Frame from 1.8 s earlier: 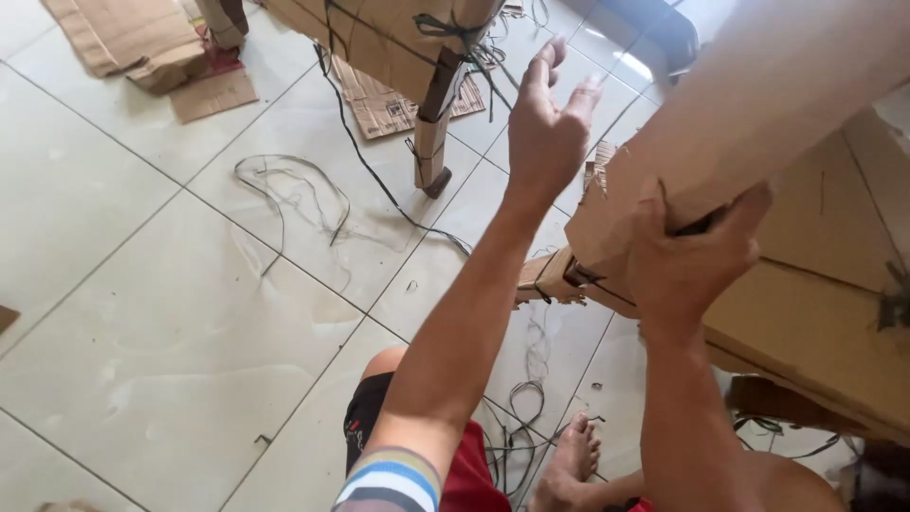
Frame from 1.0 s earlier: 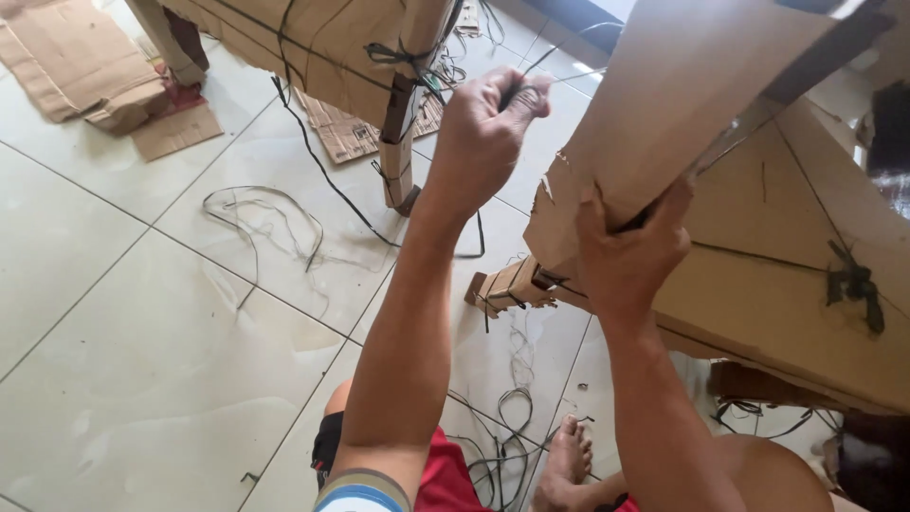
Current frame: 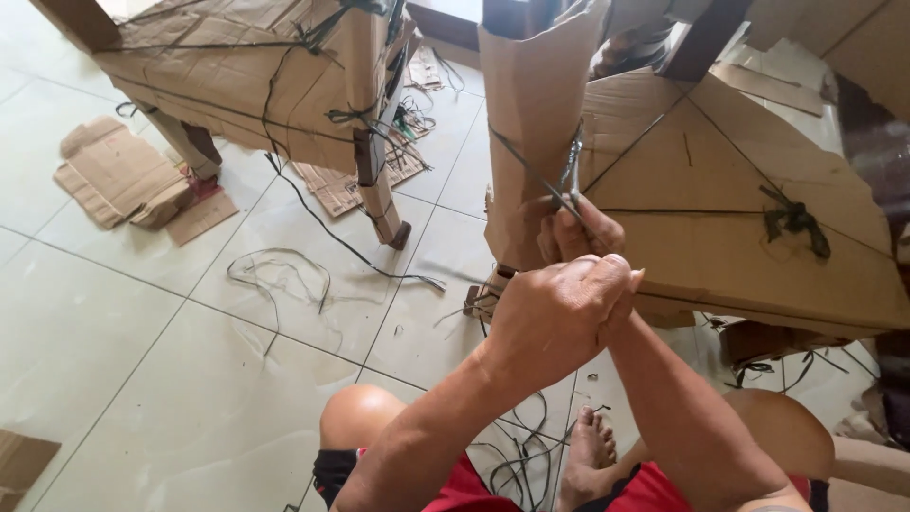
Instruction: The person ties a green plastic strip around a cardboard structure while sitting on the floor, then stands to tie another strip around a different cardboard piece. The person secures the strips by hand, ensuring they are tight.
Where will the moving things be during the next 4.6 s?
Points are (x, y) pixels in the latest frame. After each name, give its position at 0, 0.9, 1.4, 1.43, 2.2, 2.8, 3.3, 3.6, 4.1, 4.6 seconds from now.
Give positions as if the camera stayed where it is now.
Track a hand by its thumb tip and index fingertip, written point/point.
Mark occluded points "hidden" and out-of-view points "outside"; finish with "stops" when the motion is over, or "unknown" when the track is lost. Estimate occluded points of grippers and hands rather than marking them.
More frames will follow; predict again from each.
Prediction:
dark green plastic strip: (564, 196) (573, 194) (538, 212) (538, 212) (538, 215) (505, 227) (504, 213) (496, 210) (495, 185) (492, 185)
left hand: (632, 279)/(611, 293) (525, 44)/(509, 23) (493, 51)/outside (482, 77)/(430, 34) (540, 170)/(479, 135) (549, 140)/(465, 114) (552, 143)/(465, 98) (521, 145)/(466, 106) (515, 149)/(466, 108) (514, 148)/(466, 106)
right hand: (560, 206)/(552, 232) (551, 219)/(558, 266) (515, 240)/(527, 282) (516, 240)/(529, 282) (522, 231)/(526, 296) (488, 261)/(502, 303) (481, 266)/(497, 309) (479, 264)/(498, 300) (578, 13)/(549, 20) outside/(566, 17)

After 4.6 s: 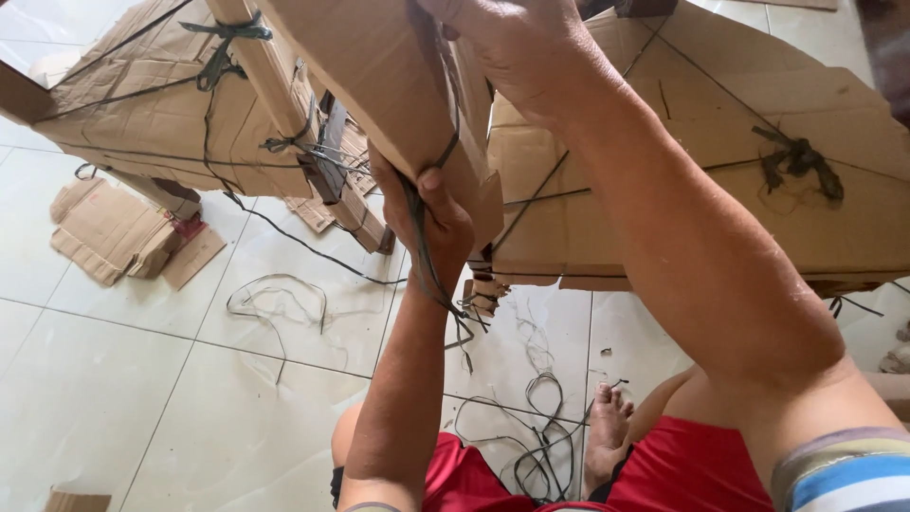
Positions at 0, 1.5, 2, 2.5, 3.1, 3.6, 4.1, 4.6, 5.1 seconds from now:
dark green plastic strip: (417, 213) (417, 227) (415, 261) (413, 264) (414, 238) (409, 278) (410, 223) (424, 242) (421, 209)
left hand: (426, 173)/(372, 130) (418, 180)/(383, 135) (412, 195)/(392, 156) (399, 224)/(374, 164) (438, 266)/(438, 230) (446, 304)/(452, 284) (423, 191)/(461, 192) (386, 189)/(408, 197) (412, 186)/(431, 188)
right hand: outside/(447, 11) (456, 274)/(451, 285) (443, 347)/(448, 372) (451, 342)/(438, 360) (417, 204)/(420, 224) (418, 202)/(416, 231) (416, 228)/(415, 244) (425, 266)/(427, 274) (437, 265)/(447, 267)

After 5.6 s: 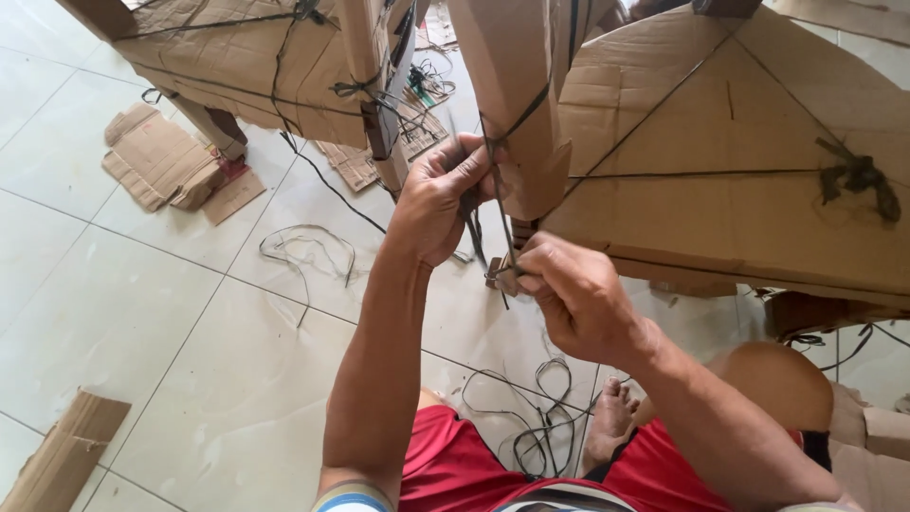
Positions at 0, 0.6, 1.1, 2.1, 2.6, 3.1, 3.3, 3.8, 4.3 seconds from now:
dark green plastic strip: (498, 178) (497, 159) (486, 143) (490, 136) (510, 147) (495, 143) (493, 148) (492, 157) (499, 161)
left hand: (487, 143)/(498, 146) (483, 136)/(493, 143) (484, 137)/(491, 141) (485, 151)/(464, 135) (485, 149)/(462, 134) (487, 152)/(465, 142) (483, 146)/(460, 131) (481, 147)/(458, 136) (489, 148)/(462, 145)
right hand: (526, 282)/(520, 285) (529, 243)/(526, 221) (511, 162)/(493, 141) (504, 132)/(492, 130) (633, 132)/(610, 163) (511, 159)/(500, 139) (517, 163)/(514, 166) (515, 229)/(522, 216) (594, 231)/(604, 154)

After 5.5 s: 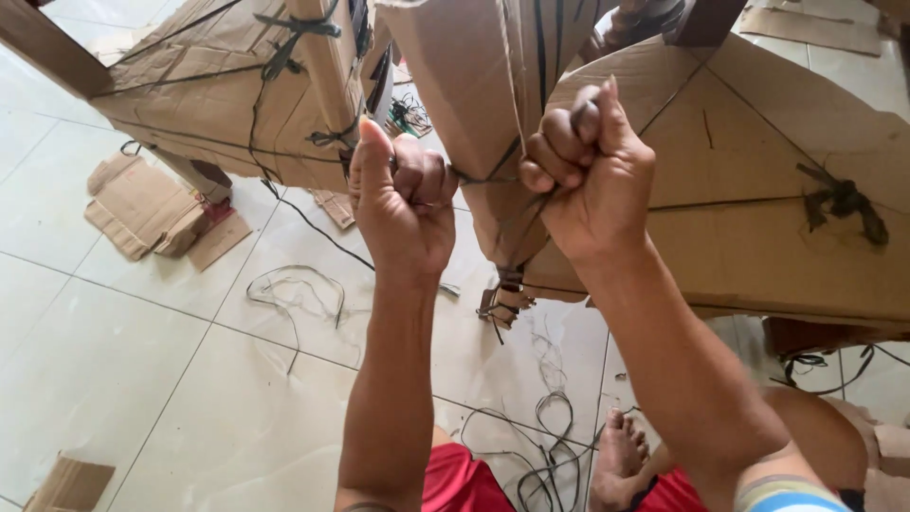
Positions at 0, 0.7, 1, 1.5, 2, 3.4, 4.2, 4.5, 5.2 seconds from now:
dark green plastic strip: (486, 178) (486, 153) (487, 158) (477, 168) (472, 162) (454, 167) (446, 178) (451, 179) (463, 172)
left hand: (366, 129)/(394, 187) (462, 155)/(451, 188) (479, 157)/(472, 169) (474, 172)/(488, 173) (483, 171)/(495, 175) (450, 188)/(456, 195) (446, 202)/(417, 182) (451, 201)/(426, 184) (448, 201)/(429, 188)
right hand: (607, 84)/(591, 135) (621, 208)/(575, 251) (605, 246)/(563, 283) (555, 273)/(537, 309) (491, 213)/(476, 196) (484, 205)/(452, 179) (447, 197)/(444, 198) (450, 194)/(449, 189) (490, 187)/(485, 193)

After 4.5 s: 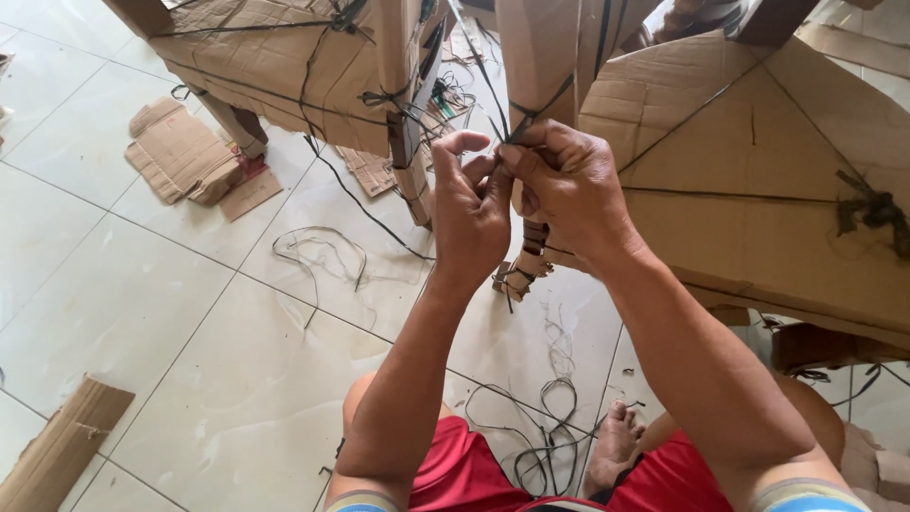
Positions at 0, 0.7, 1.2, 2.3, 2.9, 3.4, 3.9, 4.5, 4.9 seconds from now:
dark green plastic strip: (509, 139) (523, 133) (535, 117) (577, 88) (577, 88) (577, 88) (577, 88) (577, 88) hidden
left hand: (503, 163)/(482, 144) (502, 161)/(486, 147) (502, 145)/(473, 141) (403, 389)/(393, 387) (608, 417)/(621, 409) (665, 436)/(654, 428) outside outside outside
right hand: (504, 156)/(502, 152) (544, 153)/(538, 159) (635, 31)/(666, 42) (765, 400)/(773, 383) (748, 380)/(741, 379) (759, 390)/(747, 393) outside unknown

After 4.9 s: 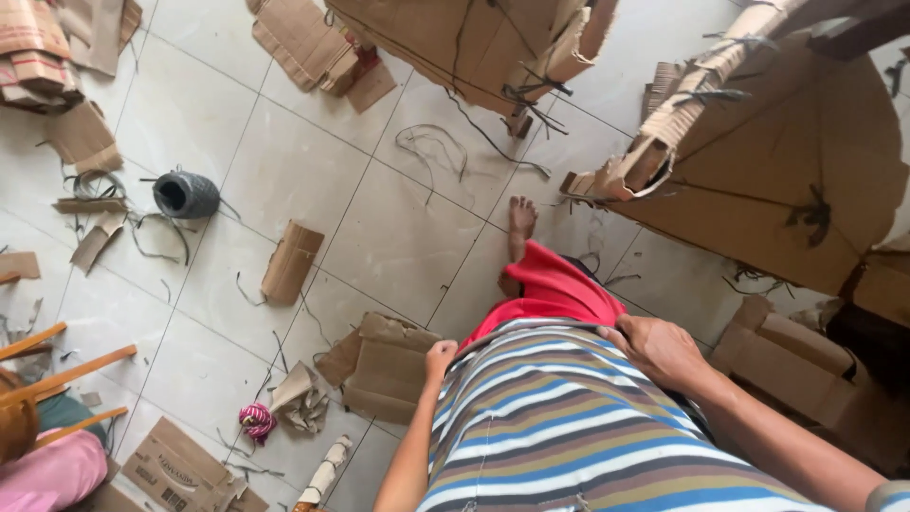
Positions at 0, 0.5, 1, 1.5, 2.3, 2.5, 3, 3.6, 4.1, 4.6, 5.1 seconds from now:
thin frayed plastic strip: (428, 131) (428, 131) (428, 131) (428, 131) (397, 133) (364, 132) (301, 117) (194, 35) (221, 48) (237, 22) (301, 74)
left hand: (456, 342)/(457, 340) (430, 266)/(428, 270) (354, 253)/(339, 251) (353, 230)/(334, 224) (350, 219)/(345, 225) (338, 166)/(361, 183) (266, 57)/(271, 48) outside (155, 11)/(158, 17) outside outside
right hand: (608, 330)/(624, 344) (558, 251)/(561, 257) (450, 236)/(455, 238) (447, 184)/(451, 185) (401, 187)/(405, 165) (364, 231)/(357, 194) (358, 208)/(351, 172) outside (230, 19)/(241, 40) (282, 42)/(282, 63) (349, 113)/(344, 123)

